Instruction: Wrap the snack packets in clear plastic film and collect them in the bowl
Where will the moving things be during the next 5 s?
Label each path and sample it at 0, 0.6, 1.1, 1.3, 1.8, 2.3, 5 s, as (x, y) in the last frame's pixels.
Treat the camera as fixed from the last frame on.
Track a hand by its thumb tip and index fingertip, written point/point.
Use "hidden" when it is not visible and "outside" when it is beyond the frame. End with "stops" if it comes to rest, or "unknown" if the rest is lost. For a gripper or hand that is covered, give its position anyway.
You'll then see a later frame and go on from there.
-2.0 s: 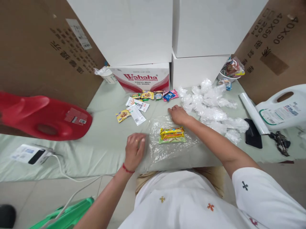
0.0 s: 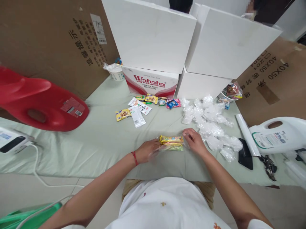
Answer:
yellow and green snack packets: (171, 142) (169, 141) (162, 143) (162, 143) (170, 142) (170, 141) hidden
clear plastic film sheet: (171, 144) (168, 142) (163, 143) (162, 143) (169, 142) (170, 141) hidden
left hand: (161, 152)/(169, 150) (158, 144)/(154, 138) (152, 142)/(149, 142) (156, 140)/(153, 140) (160, 143)/(165, 140) (163, 143)/(161, 138) unknown
right hand: (184, 134)/(182, 136) (180, 133)/(179, 136) (169, 141)/(165, 135) (164, 142)/(161, 137) (181, 137)/(178, 133) (183, 134)/(184, 136) unknown

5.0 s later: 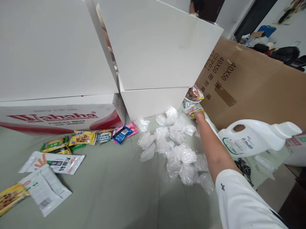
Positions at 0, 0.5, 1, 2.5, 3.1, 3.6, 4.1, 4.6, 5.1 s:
clear plastic film sheet: hidden hidden (180, 137) outside outside outside outside outside outside

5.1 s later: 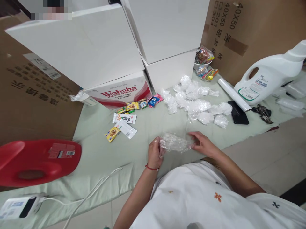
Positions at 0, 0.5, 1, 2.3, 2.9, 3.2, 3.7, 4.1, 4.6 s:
clear plastic film sheet: (175, 142) (174, 143) (180, 144) (172, 140) (177, 140) (177, 137) (174, 139) stops
left hand: (160, 136)/(162, 144) (160, 140)/(161, 144) (166, 140)/(167, 142) (150, 154)/(147, 146) (169, 128)/(169, 131) (159, 124)/(159, 129) (161, 128)/(155, 127) (155, 132)/(153, 130) (156, 131)/(157, 134)
right hand: (189, 145)/(187, 135) (189, 134)/(187, 135) (196, 133)/(193, 133) (198, 132)/(193, 129) (193, 129)/(192, 130) (198, 129)/(198, 130) (190, 127)/(191, 127) (193, 126)/(195, 127) (194, 125)/(196, 127)

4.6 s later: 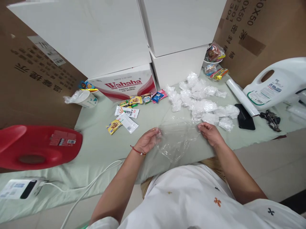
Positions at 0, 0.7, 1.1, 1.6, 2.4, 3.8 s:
clear plastic film sheet: (177, 139) (176, 138) (169, 136) (171, 142) (171, 138) (172, 140)
white square bowl: hidden (94, 99) (94, 99) (94, 99) (94, 99) (96, 110)
bunch of blue and yellow snack packets: (87, 85) (87, 85) (87, 85) (87, 85) (87, 85) (88, 108)
left hand: (159, 129)/(159, 131) (156, 129)/(160, 134) (148, 131)/(144, 134) (144, 138)/(139, 136) (149, 131)/(149, 123) (107, 116)/(109, 116)
right hand: (197, 126)/(199, 128) (199, 124)/(201, 126) (194, 123)/(193, 118) (195, 152)/(192, 157) (195, 132)/(188, 129) (158, 155)/(154, 156)

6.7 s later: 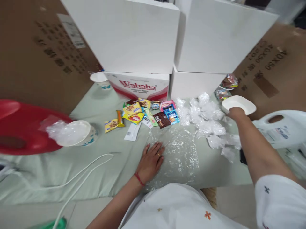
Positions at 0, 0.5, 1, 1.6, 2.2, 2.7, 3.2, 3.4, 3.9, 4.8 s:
white square bowl: (239, 106) (238, 113) stops
round paper bowl with teal print: (80, 134) (62, 135) (140, 144) (152, 151) (161, 151) (179, 149) (235, 106) (237, 108) stops
crumpled clear plastic film wad: (65, 131) (43, 134) (121, 151) (141, 159) (198, 104) hidden hidden hidden hidden hidden
dark brown snack packets: (162, 120) (162, 120) (162, 120) (162, 120) (162, 120) (162, 120) (162, 120) (162, 120) (162, 118) (172, 128)
left hand: (162, 157)/(166, 148) (95, 135)/(88, 133) (141, 154)/(145, 150) (149, 160)/(155, 159) (152, 162)/(157, 161) (166, 162)/(172, 158) (152, 158)/(155, 150) (152, 157)/(154, 146) stops
right hand: (229, 113)/(231, 111) (213, 141)/(213, 139) (173, 151)/(164, 147) (160, 150)/(155, 146) (195, 105)/(196, 96) (190, 163)/(182, 161) (230, 106)/(232, 101) (192, 121)/(190, 121) (164, 123)/(167, 117) (177, 130)/(175, 122)

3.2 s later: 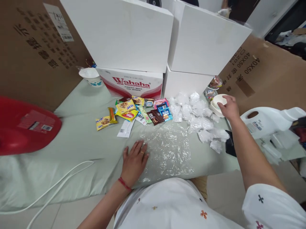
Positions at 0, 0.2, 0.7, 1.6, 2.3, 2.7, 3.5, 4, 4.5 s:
clear plastic film sheet: (166, 151) (166, 151) (166, 151) (166, 151) (164, 153) (165, 152) (163, 140) (164, 139) (166, 143)
dark brown snack packets: (155, 117) (155, 117) (155, 115) (166, 122) (168, 155) (168, 155) (168, 155) (167, 148) (168, 150)
left hand: (146, 153)/(148, 146) (145, 152)/(148, 142) (146, 153)/(147, 142) (146, 153)/(147, 143) (139, 187)/(146, 180) (138, 167)/(142, 168) (141, 150)/(140, 153) (165, 150)/(169, 143) (166, 149)/(168, 145)
right hand: (216, 103)/(218, 99) (184, 117)/(182, 118) (157, 120)/(160, 114) (170, 125)/(168, 118) (187, 175)/(183, 173) (187, 150)/(187, 152) (179, 136)/(183, 140) (179, 135)/(181, 137) (166, 134)/(164, 134)

